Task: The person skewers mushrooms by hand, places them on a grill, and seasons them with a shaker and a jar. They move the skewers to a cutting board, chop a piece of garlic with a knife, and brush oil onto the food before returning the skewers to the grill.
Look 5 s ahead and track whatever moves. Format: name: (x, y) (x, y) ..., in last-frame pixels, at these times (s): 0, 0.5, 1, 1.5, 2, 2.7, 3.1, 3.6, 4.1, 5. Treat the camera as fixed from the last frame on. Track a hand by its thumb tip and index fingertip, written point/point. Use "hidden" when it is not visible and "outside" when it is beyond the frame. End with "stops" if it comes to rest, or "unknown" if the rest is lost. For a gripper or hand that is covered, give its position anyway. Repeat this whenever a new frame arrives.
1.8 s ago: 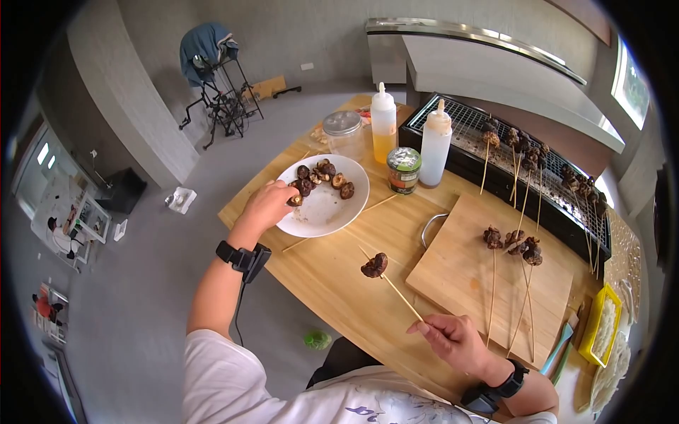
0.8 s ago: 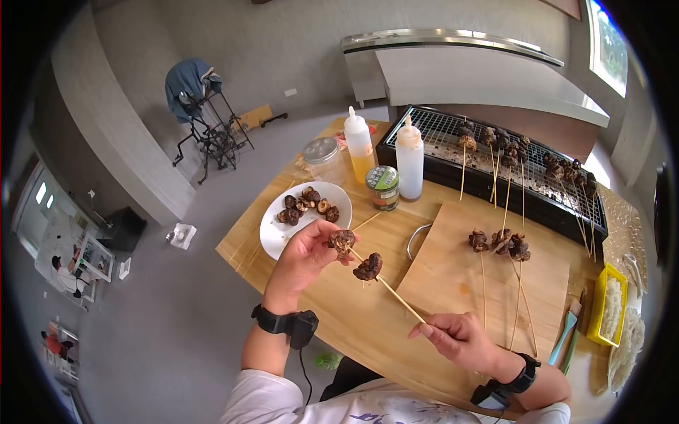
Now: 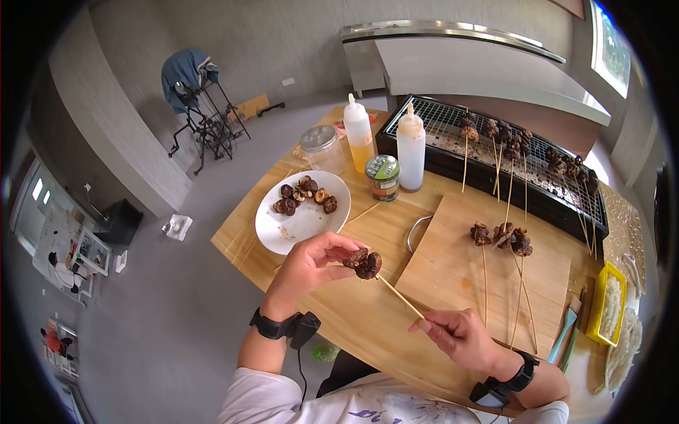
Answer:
bamboo skewer with mushrooms: (390, 287) (394, 284) (398, 277) (393, 286) (392, 287) (389, 289) (388, 290) (384, 294) (377, 302) (377, 301)
brown mushroom: (359, 260) (361, 257) (371, 250) (365, 259) (364, 260) (361, 262) (360, 263) (354, 266) (347, 275) (344, 271)
small brown mushroom piece: hidden hidden hidden hidden hidden hidden hidden hidden (306, 228) (318, 252)
dark brown mushroom: hidden (277, 207) (284, 209) (279, 221) (280, 231) stops
left hand: (354, 272)/(355, 251) (338, 250)/(335, 226) (282, 221)/(286, 201) (277, 224)/(286, 212) (288, 202)/(294, 195) (290, 212)/(288, 198) (290, 212)/(291, 204) (295, 212)/(293, 205) (305, 235)/(307, 230) (303, 256)/(321, 246)
right hand: (424, 327)/(417, 331) (422, 326)/(414, 330) (426, 319)/(415, 327) (423, 323)/(413, 331) (422, 324)/(413, 332) (420, 327)/(412, 335) (421, 328)/(411, 336) (418, 332)/(408, 339) (411, 340)/(402, 345) (414, 340)/(404, 345)

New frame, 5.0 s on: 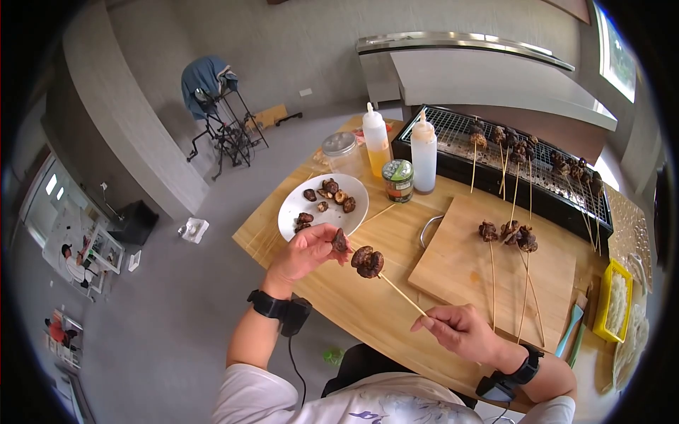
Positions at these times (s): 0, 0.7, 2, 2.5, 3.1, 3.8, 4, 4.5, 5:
bamboo skewer with mushrooms: (393, 286) (391, 291) (394, 288) (398, 287) (411, 271) (411, 275) (411, 278) (444, 261) (481, 249)
brown mushroom: (363, 259) (362, 264) (367, 264) (372, 263) (387, 240) (388, 247) (388, 249) (421, 235) (461, 223)
small brown mushroom piece: (339, 242) (345, 251) (358, 257) (366, 257) (381, 233) (382, 237) (382, 240) (415, 225) (457, 214)
left hand: (326, 244)/(342, 237) (334, 252)/(350, 242) (349, 265)/(358, 250) (357, 263)/(362, 251) (367, 233)/(384, 221) (363, 228)/(388, 223) (366, 229)/(393, 228) (352, 233)/(364, 222) (362, 274)/(368, 268)
right hand: (426, 324)/(416, 330) (424, 327)/(416, 331) (426, 322)/(419, 324) (427, 321)/(417, 333) (432, 309)/(426, 315) (433, 309)/(425, 317) (433, 311)/(424, 317) (465, 291)/(458, 296) (493, 272)/(493, 284)

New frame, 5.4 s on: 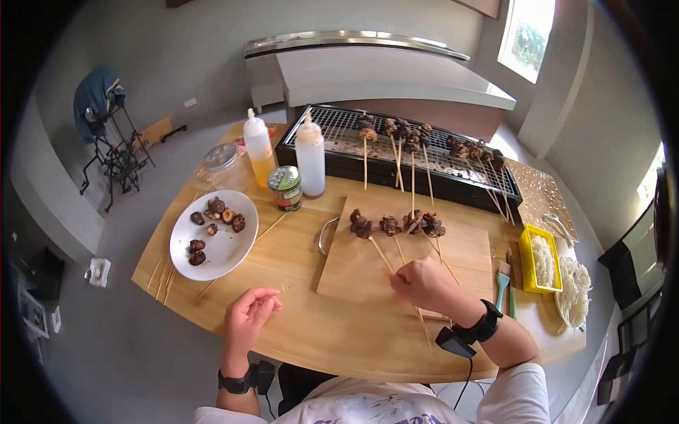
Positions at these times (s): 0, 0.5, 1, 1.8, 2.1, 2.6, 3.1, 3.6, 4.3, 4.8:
bamboo skewer with mushrooms: (383, 258) (382, 265) (385, 272) stops
bunch of grilled mushroom skewers: (481, 164) (481, 164) (481, 164) (483, 161) (524, 141) (555, 209) (551, 210) (544, 211) stops
bamboo skewer with mushrooms: (436, 250) (436, 250) (436, 250) (436, 250) (436, 250) (436, 250) (436, 250) (436, 250) (436, 250) (423, 265)
left hand: (272, 300)/(276, 293) (274, 303)/(277, 296) (273, 303)/(277, 298) (273, 303)/(277, 298) (271, 301)/(276, 297) (269, 298)/(272, 295) (269, 298)/(273, 293) (271, 300)/(275, 295) (278, 305)/(280, 298) (374, 362)/(387, 337)
right hand: (394, 276)/(408, 287) (383, 288)/(408, 297) (487, 202)/(491, 206) (496, 191)/(489, 196) (531, 185)/(527, 192) (565, 237)/(563, 243) (561, 240)/(556, 249) (571, 229)/(577, 243) (450, 292)/(464, 285) (428, 303)/(436, 302)

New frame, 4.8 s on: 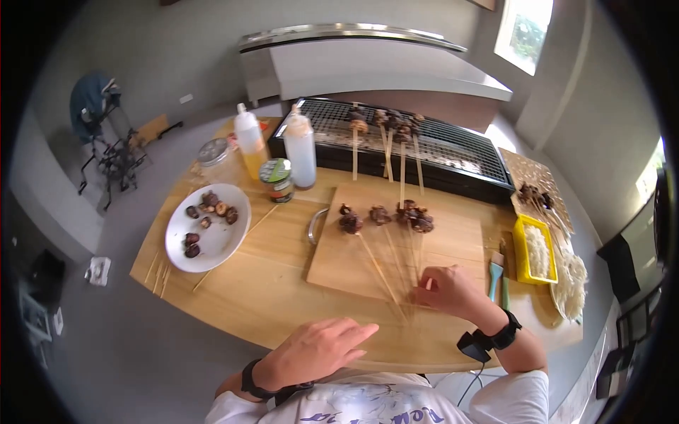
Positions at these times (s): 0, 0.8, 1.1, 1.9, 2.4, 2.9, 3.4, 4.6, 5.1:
reddish-brown mushroom: (192, 238) (192, 238) (192, 238) (192, 238) (194, 236) (217, 254) (229, 270) (243, 278) (244, 270)
bamboo skewer: (246, 235) (239, 251) (256, 273) (352, 229) (300, 266) (290, 281) (288, 294) (295, 296) (297, 293)
left hand: (362, 351)/(375, 326) (204, 294)/(198, 292) (219, 317)/(214, 317) (232, 272)/(230, 261) (186, 243)/(195, 231) (213, 260)/(222, 247) (224, 273)/(219, 256) (237, 284)/(241, 271) (233, 271)/(239, 257)
right hand: (418, 292)/(426, 292) (333, 339)/(343, 332) (333, 339)/(337, 334) (346, 278)/(329, 296) (328, 305)/(322, 321) (327, 318)/(321, 326) (329, 325)/(323, 330) stops

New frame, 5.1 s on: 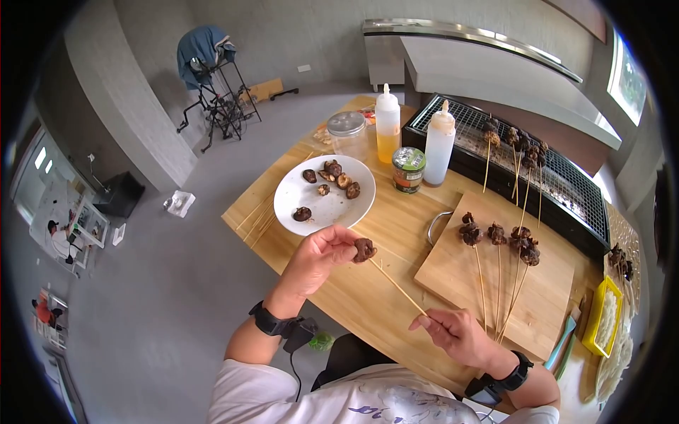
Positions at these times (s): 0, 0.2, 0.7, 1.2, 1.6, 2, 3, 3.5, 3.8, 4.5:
dark brown mushroom: (301, 214) (301, 214) (302, 213) (327, 222) (346, 244) (348, 245) (362, 258) (366, 258) (371, 260) (361, 254)
reddish-brown mushroom: (363, 250) (376, 262) stops
left hand: (353, 248)/(360, 236) (365, 261)/(370, 248) (300, 214)/(305, 199) (324, 234)/(327, 212) (344, 256)/(349, 232) (345, 256)/(350, 234) (359, 270)/(364, 247) (360, 271)/(368, 248) (361, 270)/(369, 249) (352, 253)/(356, 245)

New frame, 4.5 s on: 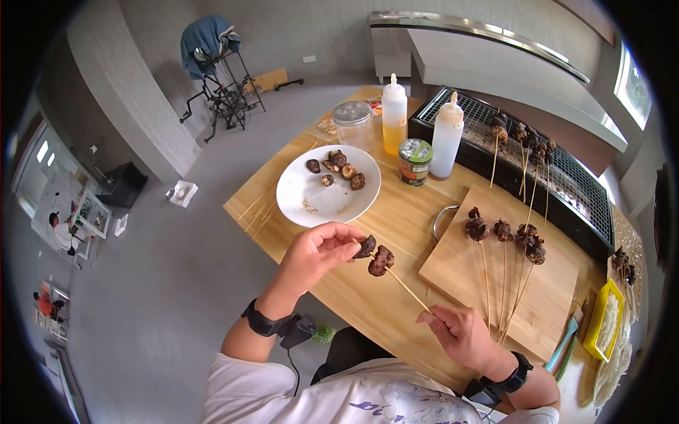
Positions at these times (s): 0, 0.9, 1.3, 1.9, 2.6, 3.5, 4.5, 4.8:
dark brown mushroom: (365, 247) (376, 233) (508, 179) (552, 246) (557, 249) (564, 251) hidden hidden
reddish-brown mushroom: (381, 261) (389, 252) (512, 208) (550, 260) (553, 262) (559, 265) hidden hidden
bamboo skewer: (403, 285) (410, 279) (522, 256) (544, 297) (541, 297) (537, 311) stops
left hand: (356, 246)/(361, 237) (356, 234)/(360, 221) (346, 258)/(350, 254) (357, 268)/(359, 264) (420, 201)/(425, 169) (423, 183)/(423, 148) (518, 174)/(510, 180) (514, 178)/(510, 182)
right hand: (431, 321)/(425, 323) (434, 317)/(429, 323) (532, 291)/(519, 308) (540, 313)/(535, 331) (539, 322)/(536, 345) (548, 290)/(539, 296) (536, 181)/(526, 189) (524, 174)/(514, 181)

